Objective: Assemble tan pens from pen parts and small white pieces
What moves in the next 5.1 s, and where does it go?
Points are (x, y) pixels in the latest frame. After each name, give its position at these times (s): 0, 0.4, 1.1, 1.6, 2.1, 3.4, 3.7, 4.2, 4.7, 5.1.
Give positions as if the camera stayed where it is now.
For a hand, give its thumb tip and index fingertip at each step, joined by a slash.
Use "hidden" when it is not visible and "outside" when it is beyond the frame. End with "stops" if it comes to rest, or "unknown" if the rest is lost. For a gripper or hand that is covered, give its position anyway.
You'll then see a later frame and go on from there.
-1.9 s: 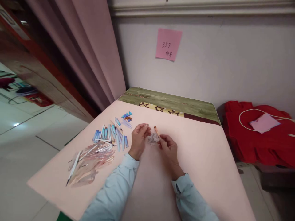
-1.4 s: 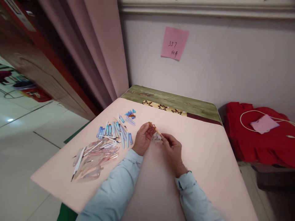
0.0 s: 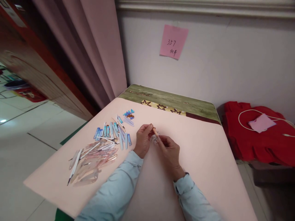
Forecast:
tan pen with brown topper: (157, 135) (157, 134) (157, 134) (157, 132) (209, 127) (203, 135) stops
left hand: (152, 125)/(151, 128) (150, 124)/(150, 125) (152, 125)/(151, 123) (146, 122)/(148, 119) (144, 120)/(148, 121) (147, 123)/(150, 124) (160, 134)/(163, 137) (119, 127)/(119, 127) (102, 132)/(101, 132) (128, 131)/(119, 125)
right hand: (159, 140)/(158, 137) (159, 139)/(159, 137) (161, 139)/(160, 137) (161, 137)/(160, 136) (212, 130)/(211, 131) (238, 124)/(227, 124) (186, 124)/(180, 125) (175, 130)/(171, 132) (172, 132)/(169, 133) (172, 132)/(169, 133)

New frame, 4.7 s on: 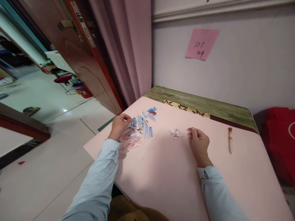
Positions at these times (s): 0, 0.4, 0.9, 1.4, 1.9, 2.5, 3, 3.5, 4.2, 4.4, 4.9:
tan pen barrel: hidden hidden hidden hidden hidden hidden (169, 121) (177, 127) (191, 128) (191, 129) (170, 134)
left hand: (132, 119)/(131, 120) (150, 123)/(143, 117) (152, 124)/(145, 116) (152, 124)/(145, 117) (152, 125)/(145, 118) (151, 121)/(149, 114) (174, 120)/(169, 119) (174, 122)/(172, 123) (176, 128)/(177, 129) (181, 133)/(182, 134) (182, 163)/(178, 165)
right hand: (193, 128)/(189, 130) (192, 128)/(189, 130) (193, 127)/(189, 130) (193, 127)/(189, 130) (193, 127)/(189, 130) (193, 128)/(189, 130) (189, 129)/(186, 129) (179, 130)/(179, 128) (194, 129)/(194, 128) (194, 131)/(194, 129) (171, 136)/(171, 134)

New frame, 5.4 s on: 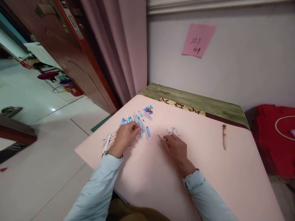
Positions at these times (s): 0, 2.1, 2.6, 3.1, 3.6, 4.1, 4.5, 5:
tan pen barrel: (162, 139) (167, 134) (167, 134) (167, 134) (168, 134) (169, 131) stops
white pen refill: hidden hidden hidden hidden (161, 120) (153, 117) (156, 118) (157, 118)
right hand: (164, 139)/(164, 139) (170, 134)/(168, 136) (170, 134)/(168, 135) (170, 133)/(168, 136) (169, 135)/(169, 135) (172, 133)/(171, 133) stops

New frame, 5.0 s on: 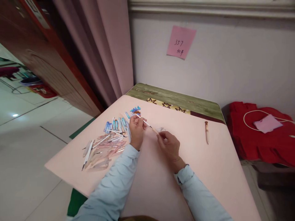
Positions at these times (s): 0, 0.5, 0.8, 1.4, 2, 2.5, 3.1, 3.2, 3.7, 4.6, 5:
tan pen barrel: (157, 133) (157, 132) (160, 132) (173, 125) (173, 128) stops
white pen refill: (144, 121) (150, 122) (155, 123) hidden hidden hidden hidden hidden hidden hidden hidden
left hand: (143, 118)/(140, 118) (153, 122)/(149, 122) (157, 124)/(156, 122) (151, 121)/(151, 118) (151, 121)/(151, 120) (119, 111)/(120, 110) (99, 118)/(98, 116) (103, 120)/(101, 119) (112, 125)/(113, 124) (114, 118)/(115, 117) (126, 124)/(125, 121)
right hand: (160, 136)/(160, 136) (160, 135)/(160, 131) (161, 133)/(161, 132) (175, 127)/(174, 127) (174, 130)/(174, 129) (183, 128)/(179, 126) (153, 136)/(151, 136) (151, 138)/(149, 138) stops

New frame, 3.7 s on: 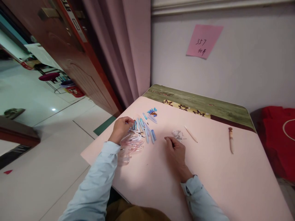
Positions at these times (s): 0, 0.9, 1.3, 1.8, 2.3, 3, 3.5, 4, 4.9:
tan pen cap: hidden hidden hidden hidden hidden (150, 113) (172, 129) (166, 127) (168, 126)
left hand: (132, 124)/(133, 123) (134, 117)/(135, 117) (144, 124)/(143, 121) (147, 126)/(143, 123) (147, 124)/(146, 120) (154, 116)/(152, 113) (171, 125)/(170, 123) (165, 123)/(163, 121) (167, 123)/(164, 121)
right hand: (168, 139)/(165, 139) (168, 139)/(165, 139) (168, 139)/(165, 139) (168, 138)/(164, 139) (168, 138)/(165, 139) (168, 138)/(164, 139) (192, 131)/(188, 132) (189, 138)/(186, 135) (174, 133)/(174, 127)

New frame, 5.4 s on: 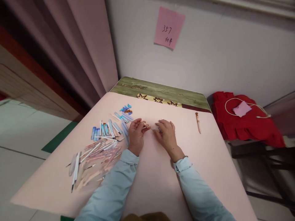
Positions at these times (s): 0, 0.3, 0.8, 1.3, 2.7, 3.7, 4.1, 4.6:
tan pen cap: (146, 126) (146, 126) (146, 125) (147, 126) (148, 123) (153, 126) stops
left hand: (145, 121)/(141, 120) (145, 121)/(142, 120) (145, 121)/(142, 120) (146, 122)/(143, 120) (146, 122)/(145, 118) (150, 125)/(150, 125) (149, 125)/(151, 125) (151, 125)/(153, 127)
right hand: (155, 130)/(155, 125) (155, 130)/(153, 128) (156, 130)/(154, 129) (154, 129)/(153, 130) (159, 125)/(159, 123) (156, 128)/(157, 128) stops

